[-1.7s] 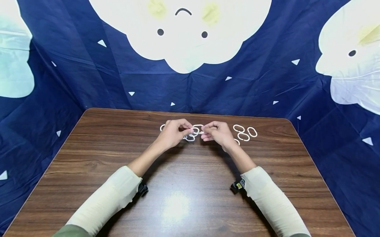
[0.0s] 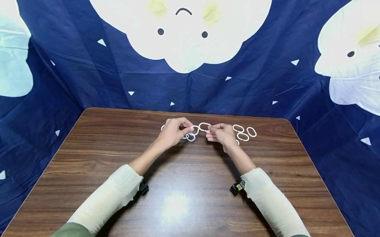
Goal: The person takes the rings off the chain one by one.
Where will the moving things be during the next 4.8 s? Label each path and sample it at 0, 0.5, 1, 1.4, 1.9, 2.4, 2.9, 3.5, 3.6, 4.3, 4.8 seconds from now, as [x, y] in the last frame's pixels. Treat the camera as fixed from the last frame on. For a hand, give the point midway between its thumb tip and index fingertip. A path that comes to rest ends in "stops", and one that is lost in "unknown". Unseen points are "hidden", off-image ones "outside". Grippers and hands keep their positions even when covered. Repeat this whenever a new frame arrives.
white plastic oval ring: [205, 127] [214, 127] [222, 127] [227, 128] [230, 131] [229, 132] [226, 132] [226, 132] [226, 132] hidden hidden
right hand: [204, 128] [213, 127] [221, 127] [225, 128] [228, 130] [229, 133] [228, 133] [222, 130] [220, 130] [205, 128] [196, 128]

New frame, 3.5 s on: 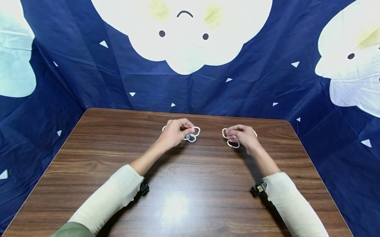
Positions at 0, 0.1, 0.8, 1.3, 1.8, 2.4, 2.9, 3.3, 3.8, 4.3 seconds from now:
white plastic ring chain: [188, 137] [189, 137] [189, 137] [189, 137] [190, 137] [191, 136] [194, 135] stops
white plastic oval ring: [195, 132] [196, 132] [196, 132] [197, 132] [197, 131] [197, 130] [198, 126] stops
right hand: [223, 131] [221, 131] [206, 129] [197, 129] [194, 130] [194, 128] [196, 125] stops

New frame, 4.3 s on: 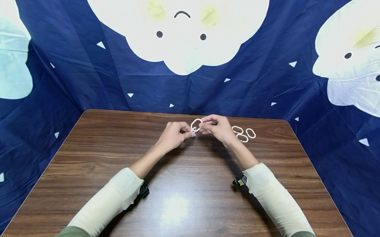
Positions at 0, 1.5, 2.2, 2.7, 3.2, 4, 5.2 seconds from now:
white plastic oval ring: [197, 125] [197, 126] [196, 126] [195, 126] [197, 127] [210, 132] [218, 140]
right hand: [196, 124] [195, 127] [195, 126] [194, 126] [196, 126] [209, 130] [217, 137]

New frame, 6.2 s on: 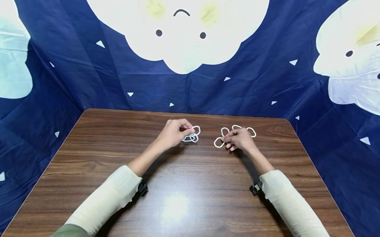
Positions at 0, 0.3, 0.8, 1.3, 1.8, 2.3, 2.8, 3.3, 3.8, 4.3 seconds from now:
left hand: [188, 131] [189, 131] [190, 131] [190, 128] [191, 128] [192, 128] [191, 126] [191, 124] [186, 128] [191, 136]
right hand: [219, 139] [217, 138] [214, 135] [207, 130] [199, 127] [194, 127] [193, 126] [193, 123] stops

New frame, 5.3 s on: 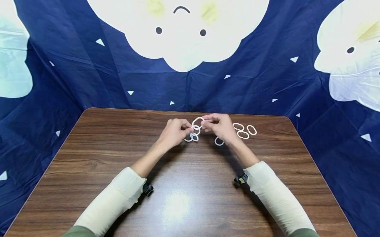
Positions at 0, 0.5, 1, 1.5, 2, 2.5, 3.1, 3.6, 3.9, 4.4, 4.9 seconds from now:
white plastic oval ring: [198, 122] [199, 124] [198, 123] [197, 124] [197, 125] [197, 128] [197, 125] [202, 125] [208, 126] [213, 127] [216, 129]
right hand: [196, 121] [198, 123] [196, 122] [195, 121] [194, 123] [194, 123] [195, 123] [200, 122] [207, 122] [212, 125] [215, 128]

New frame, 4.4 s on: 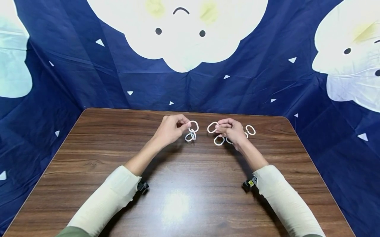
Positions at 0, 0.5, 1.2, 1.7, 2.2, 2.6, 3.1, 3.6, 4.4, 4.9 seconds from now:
white plastic ring chain: [192, 133] [193, 133] [193, 133] [193, 133] [194, 133] [193, 133] [195, 133] [195, 131] [198, 132] [200, 132]
left hand: [185, 125] [186, 125] [187, 125] [188, 124] [189, 124] [191, 124] [191, 124] [190, 124] [188, 130] [192, 133]
right hand: [212, 125] [214, 128] [214, 129] [207, 128] [201, 125] [196, 124] [193, 124] [194, 122] [196, 119] [196, 119]

